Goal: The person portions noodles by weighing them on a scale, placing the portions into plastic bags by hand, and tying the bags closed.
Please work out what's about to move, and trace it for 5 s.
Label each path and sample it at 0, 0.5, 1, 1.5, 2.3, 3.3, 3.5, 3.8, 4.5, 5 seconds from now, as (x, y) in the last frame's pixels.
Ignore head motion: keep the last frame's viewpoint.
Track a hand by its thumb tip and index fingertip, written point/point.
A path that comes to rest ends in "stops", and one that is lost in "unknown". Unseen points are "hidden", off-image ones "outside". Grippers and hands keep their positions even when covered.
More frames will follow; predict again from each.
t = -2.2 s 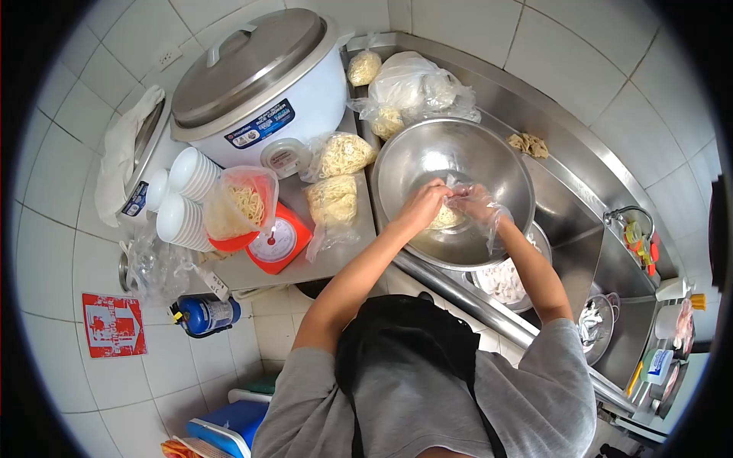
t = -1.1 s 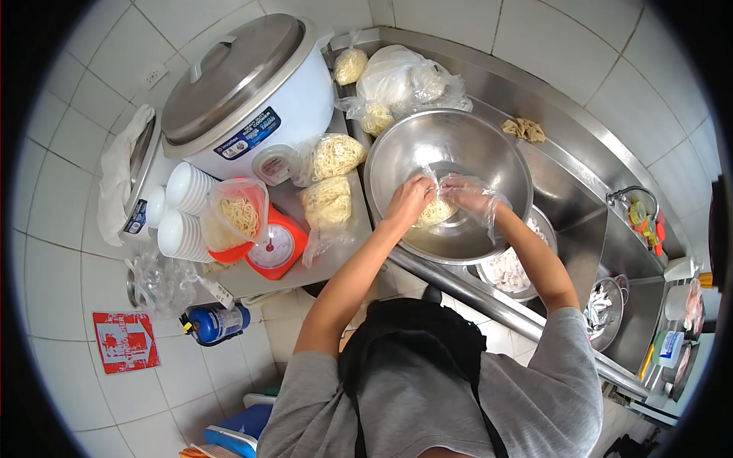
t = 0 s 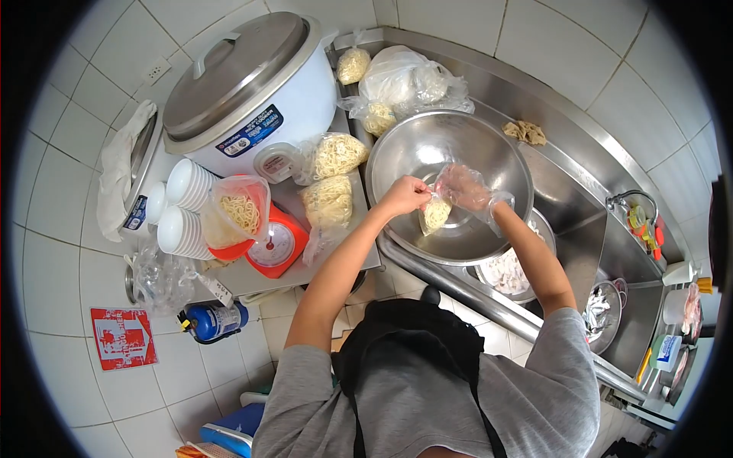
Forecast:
right hand: (444, 189)/(442, 184) (439, 198)/(439, 194) (427, 210)/(432, 204) (433, 201)/(438, 199) (449, 202)/(449, 198) (447, 195)/(447, 197) (445, 195)/(446, 197) (444, 195)/(441, 197) (444, 200)/(443, 200) (436, 194)/(440, 190)

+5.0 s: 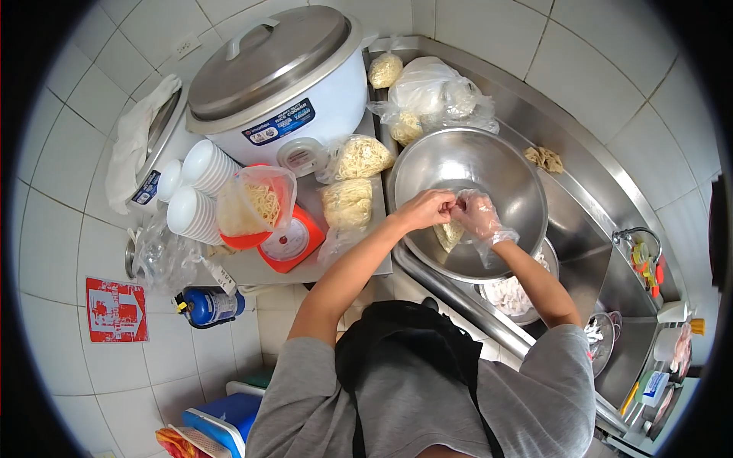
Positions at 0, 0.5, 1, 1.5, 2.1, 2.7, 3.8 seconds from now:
small clear bag of noodles: (449, 232) (447, 231) (443, 226) (445, 222) (446, 212) stops
left hand: (446, 216)/(448, 209) (442, 215)/(446, 210) (441, 212)/(441, 205) (445, 209)/(442, 200) (453, 186)/(456, 181) (456, 188)/(454, 185) (453, 163)/(448, 175)
right hand: (456, 210)/(460, 206) (454, 217)/(452, 210) (455, 206)/(455, 205) (464, 182)/(459, 187) (464, 205)/(465, 200) (462, 202)/(464, 197) (459, 183)/(458, 188)

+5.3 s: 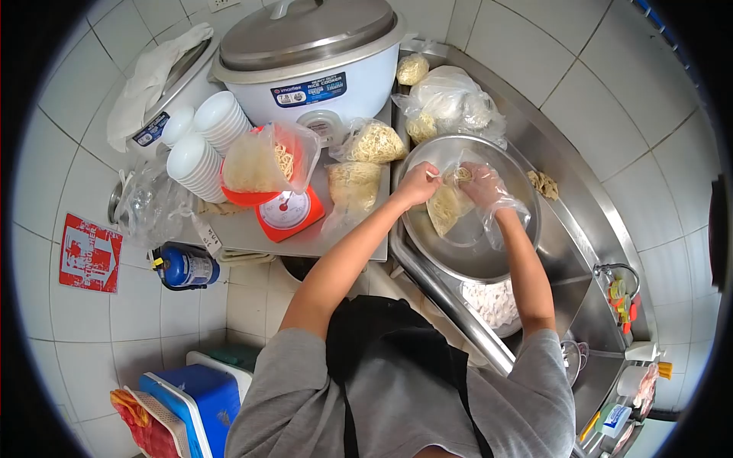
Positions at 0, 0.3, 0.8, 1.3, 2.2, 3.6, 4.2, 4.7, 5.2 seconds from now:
fuller clear bag of noodles: (268, 159) (268, 159) (268, 159) (268, 159) (242, 165) (257, 149) (285, 163) (275, 163) (274, 167)
handful of yellow noodles: (462, 175) (462, 168) (464, 155) (507, 75) (236, 141) (252, 142) hidden hidden hidden
left hand: (440, 180)/(435, 172) (436, 175)/(437, 154) (429, 157)/(430, 141) (388, 166)/(396, 150) (223, 148)/(230, 118) (232, 143)/(237, 109) (271, 168)/(269, 138) (283, 188)/(282, 154) (256, 251)/(257, 222)
right hand: (460, 186)/(462, 174) (445, 186)/(440, 167) (472, 147)/(470, 136) (522, 70)/(509, 63) (238, 143)/(238, 132) outside (456, 183)/(446, 157) (329, 221)/(326, 210) (339, 216)/(334, 215)

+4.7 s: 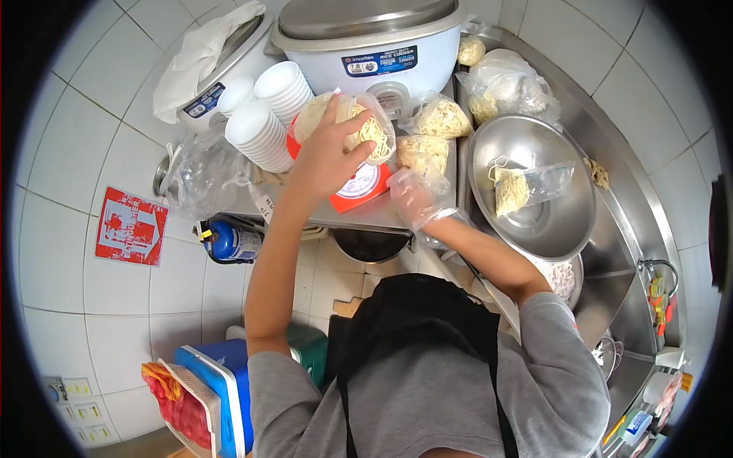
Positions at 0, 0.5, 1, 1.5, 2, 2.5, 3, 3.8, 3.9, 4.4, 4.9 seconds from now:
small clear bag of noodles: (525, 188) (525, 188) (525, 188) (535, 194) (515, 191) (520, 187) (518, 184) (466, 92) (400, 83) (312, 107) (335, 130)
fuller clear bag of noodles: (349, 128) (348, 132) (348, 132) (348, 132) (348, 132) (348, 132) (348, 132) (303, 105) (273, 111) (209, 207) (254, 219)
single noodle strand: (495, 169) (495, 169) (495, 169) (495, 169) (527, 163) (573, 155) hidden hidden hidden hidden hidden
left hand: (369, 147)/(367, 115) (340, 209)/(341, 180) (412, 243)/(415, 238) (562, 166)/(567, 161) (498, 168)/(500, 166) (575, 144)/(576, 140) (528, 159)/(532, 157) (266, 87)/(269, 74) (217, 85)/(220, 75) (158, 191)/(160, 182) (204, 198)/(205, 187)
right hand: (398, 192)/(395, 181) (408, 187)/(403, 186) (546, 165)/(543, 162) (589, 164)/(586, 162) (573, 169)/(571, 159) (558, 169)/(554, 169) (555, 158)/(552, 157) outside/(475, 13) outside (324, 49)/(337, 63) (374, 93)/(385, 105)

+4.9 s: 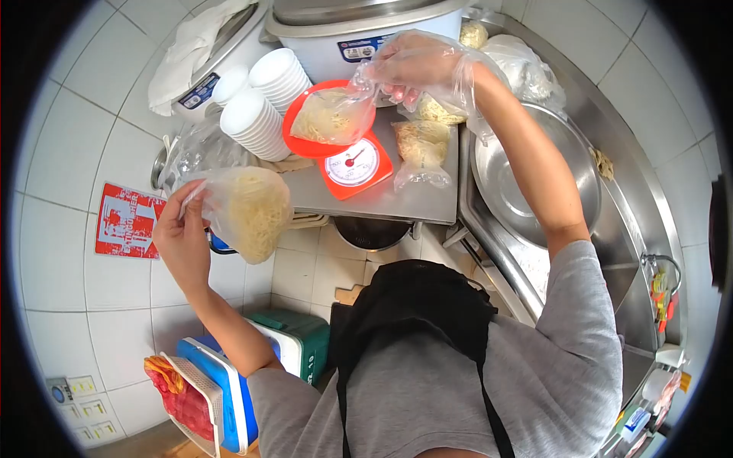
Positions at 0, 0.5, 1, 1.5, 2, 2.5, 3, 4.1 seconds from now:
small clear bag of noodles: (330, 117) (343, 120) (343, 120) (343, 120) (328, 119) (323, 114) (505, 84) (549, 150)
fuller clear bag of noodles: (249, 211) (256, 214) (264, 218) (243, 202) (230, 175) (241, 128) (280, 72) (295, 102)
right hand: (369, 78)/(381, 89) (419, 79)/(430, 89) (421, 84)/(424, 86) (365, 159)/(356, 73) (354, 142)/(338, 70) (332, 113)/(333, 89) outside (570, 120)/(572, 122)

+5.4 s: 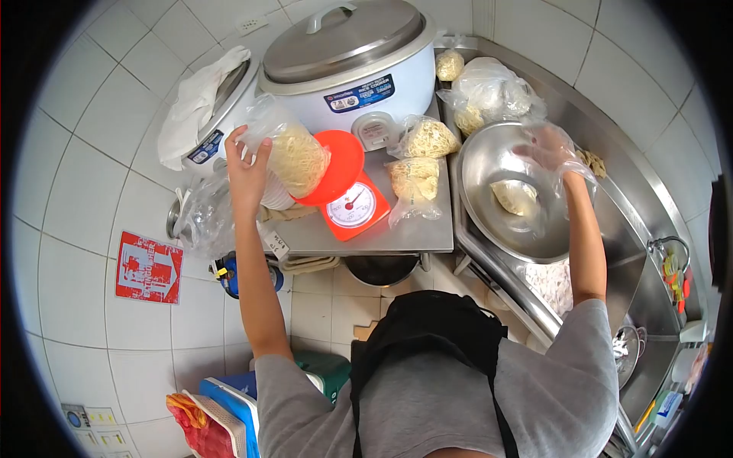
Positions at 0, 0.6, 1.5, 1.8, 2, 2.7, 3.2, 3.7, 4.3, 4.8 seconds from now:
fuller clear bag of noodles: (292, 155) (293, 146) (328, 167) (332, 165) (332, 164) (323, 162) (334, 164) stops
small pinch of noodles: hidden hidden hidden hidden hidden hidden (323, 131) (370, 7) (606, 163) (540, 196)
left hand: (268, 141)/(242, 129) (303, 158)/(282, 141) (329, 186)/(301, 161) (342, 187)/(310, 169) (337, 185)/(312, 168) (321, 182)/(309, 160) (312, 172)/(305, 150) (327, 174)/(314, 148) (535, 220)/(530, 216) (516, 201)/(524, 190)
right hand: (516, 148)/(523, 134) (269, 129)/(280, 125) (369, 185)/(365, 159) (367, 176)/(367, 159) (369, 166)/(373, 157) (345, 169)/(349, 161) (328, 120)/(330, 126) outside (606, 175)/(599, 179) (553, 189)/(546, 192)

